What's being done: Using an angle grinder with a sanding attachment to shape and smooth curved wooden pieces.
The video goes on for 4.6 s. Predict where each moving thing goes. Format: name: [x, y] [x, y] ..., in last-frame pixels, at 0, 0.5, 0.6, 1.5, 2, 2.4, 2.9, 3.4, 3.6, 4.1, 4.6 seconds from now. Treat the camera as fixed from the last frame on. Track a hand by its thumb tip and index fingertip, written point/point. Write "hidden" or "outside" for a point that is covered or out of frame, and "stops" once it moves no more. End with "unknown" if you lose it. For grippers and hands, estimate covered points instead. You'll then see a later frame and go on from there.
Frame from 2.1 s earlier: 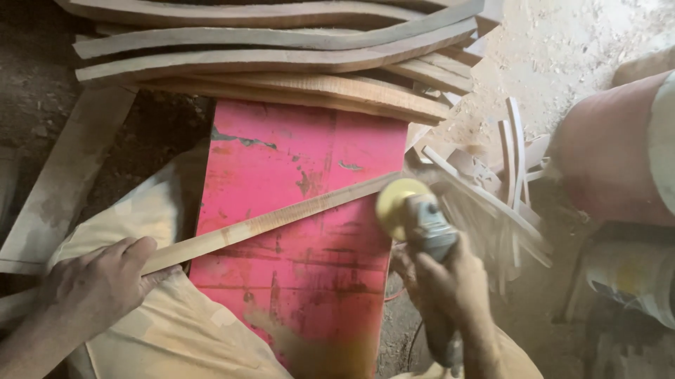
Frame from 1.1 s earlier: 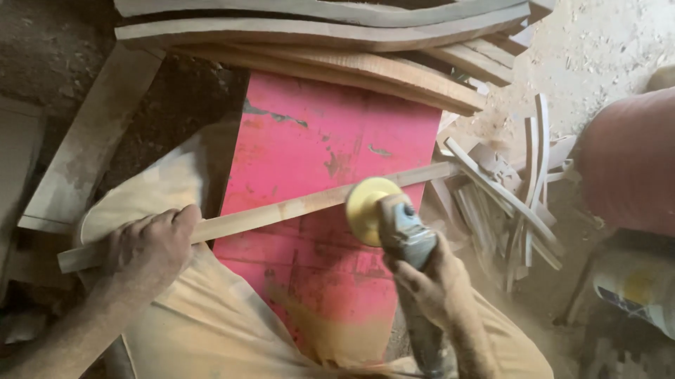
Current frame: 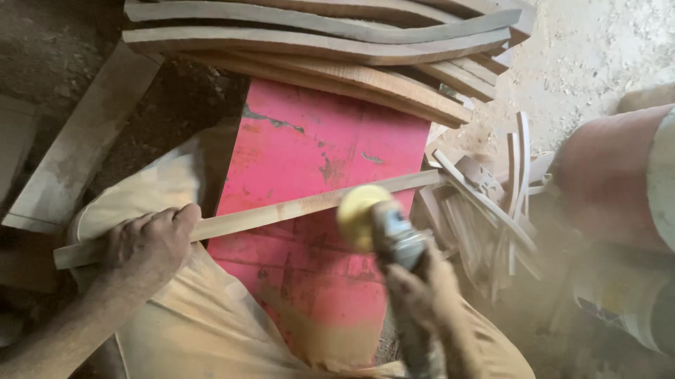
angle grinder with yellow sanding disc: [401, 247] [425, 251] [415, 254] [339, 273] [372, 260] [372, 265] [337, 277] [417, 243] [394, 247] [366, 262] [334, 268]
curved wooden slat: [259, 217] [258, 217] [256, 218] [247, 222] [247, 225] [251, 221] [248, 219] [252, 219] [264, 213] [268, 212] [254, 218]
left hand: [180, 226]/[180, 226] [183, 225]/[181, 226] [185, 226]/[181, 227] [183, 226]/[180, 231] [185, 227]/[183, 231] [185, 227]/[182, 232] [180, 227]/[176, 232] [185, 249]/[169, 231] [178, 238]/[172, 226] [178, 240]/[173, 229] [173, 242]/[172, 229]
right hand: [396, 263]/[412, 236] [407, 261]/[427, 243] [401, 265]/[419, 246] [328, 293]/[344, 256] [357, 273]/[367, 246] [350, 283]/[364, 256] [324, 300]/[342, 265] [400, 250]/[412, 235] [377, 264]/[386, 238] [346, 282]/[355, 253] [320, 295]/[332, 256]

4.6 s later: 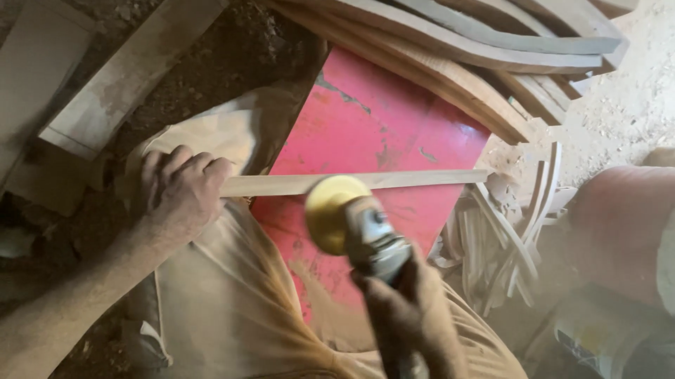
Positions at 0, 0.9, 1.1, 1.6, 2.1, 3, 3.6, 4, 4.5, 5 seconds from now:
angle grinder with yellow sanding disc: [381, 258] [437, 256] [384, 267] [387, 267] [422, 261] [537, 277] [462, 251] [417, 200] [390, 170] [361, 161]
curved wooden slat: [304, 185] [311, 187] [310, 185] [309, 186] [309, 186] [359, 178] [394, 156] [415, 159] [417, 155] [409, 153]
left hand: [219, 188]/[223, 175] [216, 192]/[219, 181] [219, 194]/[219, 180] [217, 187]/[220, 179] [217, 193]/[211, 184] [251, 176]/[258, 158] [284, 136]/[293, 114] [304, 136]/[311, 112] [313, 132]/[323, 112] [306, 132]/[324, 113]
right hand: [363, 281]/[379, 246] [413, 263]/[428, 245] [371, 278]/[386, 249] [370, 284]/[384, 253] [400, 273]/[418, 250] [520, 278]/[523, 263] [444, 258]/[466, 240] [391, 214]/[430, 184] [358, 186]/[404, 159] [333, 180]/[379, 154]

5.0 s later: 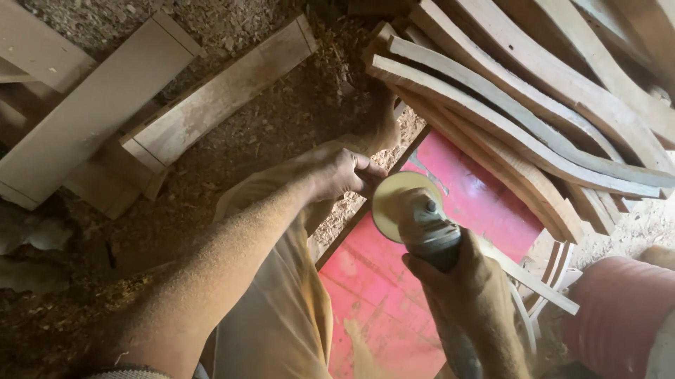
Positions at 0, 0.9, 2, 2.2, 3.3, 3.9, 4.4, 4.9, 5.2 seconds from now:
angle grinder with yellow sanding disc: [436, 244] [483, 280] [526, 351] [509, 324] [503, 309] [526, 327] [559, 347] [574, 368] [589, 377]
curved wooden slat: [464, 234] [462, 236] [442, 230] [450, 232] [448, 238] [446, 240] [447, 241] [442, 241] [435, 239]
left hand: [366, 190]/[386, 176] [362, 188]/[374, 173] [334, 169]/[354, 139] [366, 197]/[388, 166] [375, 199]/[390, 183] [369, 199]/[386, 182] stops
right hand: [409, 259]/[450, 240] [457, 289]/[496, 268] [513, 354]/[526, 341] [491, 329]/[509, 312] [483, 315]/[510, 299] [507, 331]/[533, 322] [538, 346]/[565, 345] [555, 362]/[584, 369] [568, 371]/[595, 377]

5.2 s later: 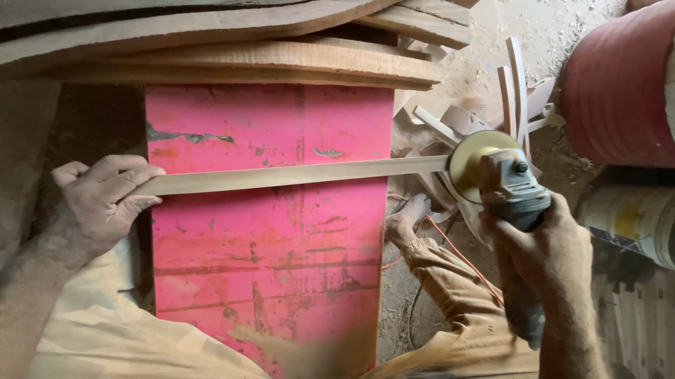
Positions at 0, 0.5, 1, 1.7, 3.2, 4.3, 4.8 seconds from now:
angle grinder with yellow sanding disc: [520, 206] [552, 225] [478, 282] [229, 308] [428, 231] [511, 252] [481, 254]
curved wooden slat: [283, 176] [253, 171] [257, 165] [191, 221] [245, 192] [245, 161] [92, 199]
left hand: [159, 202]/[158, 175] [68, 173]/[42, 150] [41, 150]/[43, 127] [34, 222]/[17, 194] outside outside outside
right hand: [487, 217]/[534, 198] [517, 232]/[566, 219] [453, 306]/[492, 267] [194, 367]/[243, 266] [411, 249]/[423, 222] [494, 261]/[504, 240] [487, 277]/[496, 239]

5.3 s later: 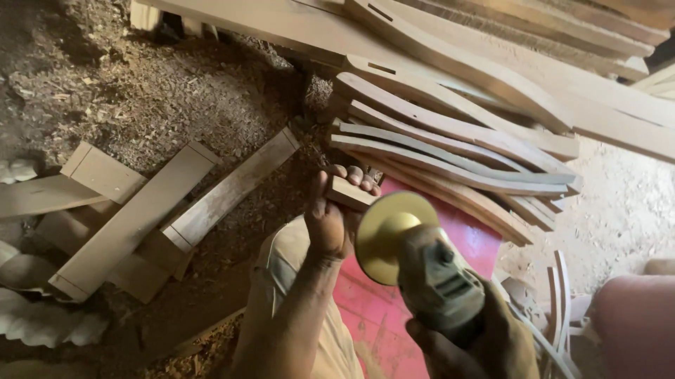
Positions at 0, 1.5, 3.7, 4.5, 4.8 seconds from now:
angle grinder with yellow sanding disc: hidden [474, 319] hidden [416, 236] [440, 250]
curved wooden slat: [417, 232] [423, 228] [410, 203] [328, 178] [366, 184]
left hand: [319, 174]/[340, 176] [303, 166]/[312, 180] [323, 174]/[319, 151] [328, 186]/[321, 187] [320, 187]/[315, 163]

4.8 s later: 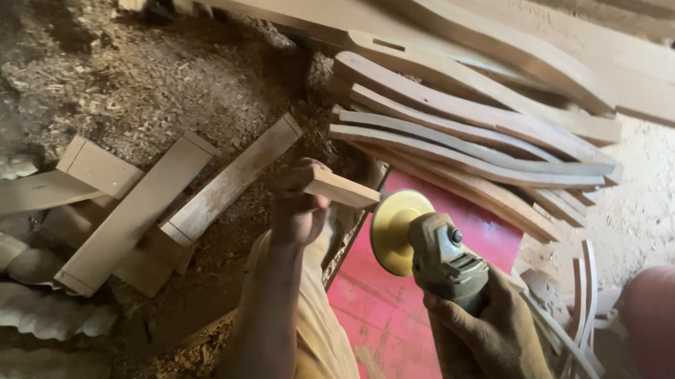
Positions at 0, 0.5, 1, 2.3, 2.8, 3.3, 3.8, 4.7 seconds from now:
angle grinder with yellow sanding disc: [452, 275] [495, 308] [539, 345] [542, 347] [444, 277] [447, 291] [485, 315] [556, 377]
curved wooden slat: [371, 199] [419, 217] [391, 215] [448, 243] [474, 253] [456, 240] [427, 231] [383, 240]
left hand: [321, 203]/[315, 176] [310, 184]/[303, 161] [290, 178]/[287, 166] [284, 159]/[348, 158] [287, 173]/[368, 171] [339, 180]/[358, 165] [351, 183]/[340, 157] [301, 181]/[295, 171]
right hand: [432, 303]/[440, 262] [482, 323]/[493, 304] [528, 353]/[532, 335] outside/[541, 339] [418, 309]/[443, 258] [428, 313]/[448, 282] [468, 324]/[485, 314] [554, 369]/[546, 371]

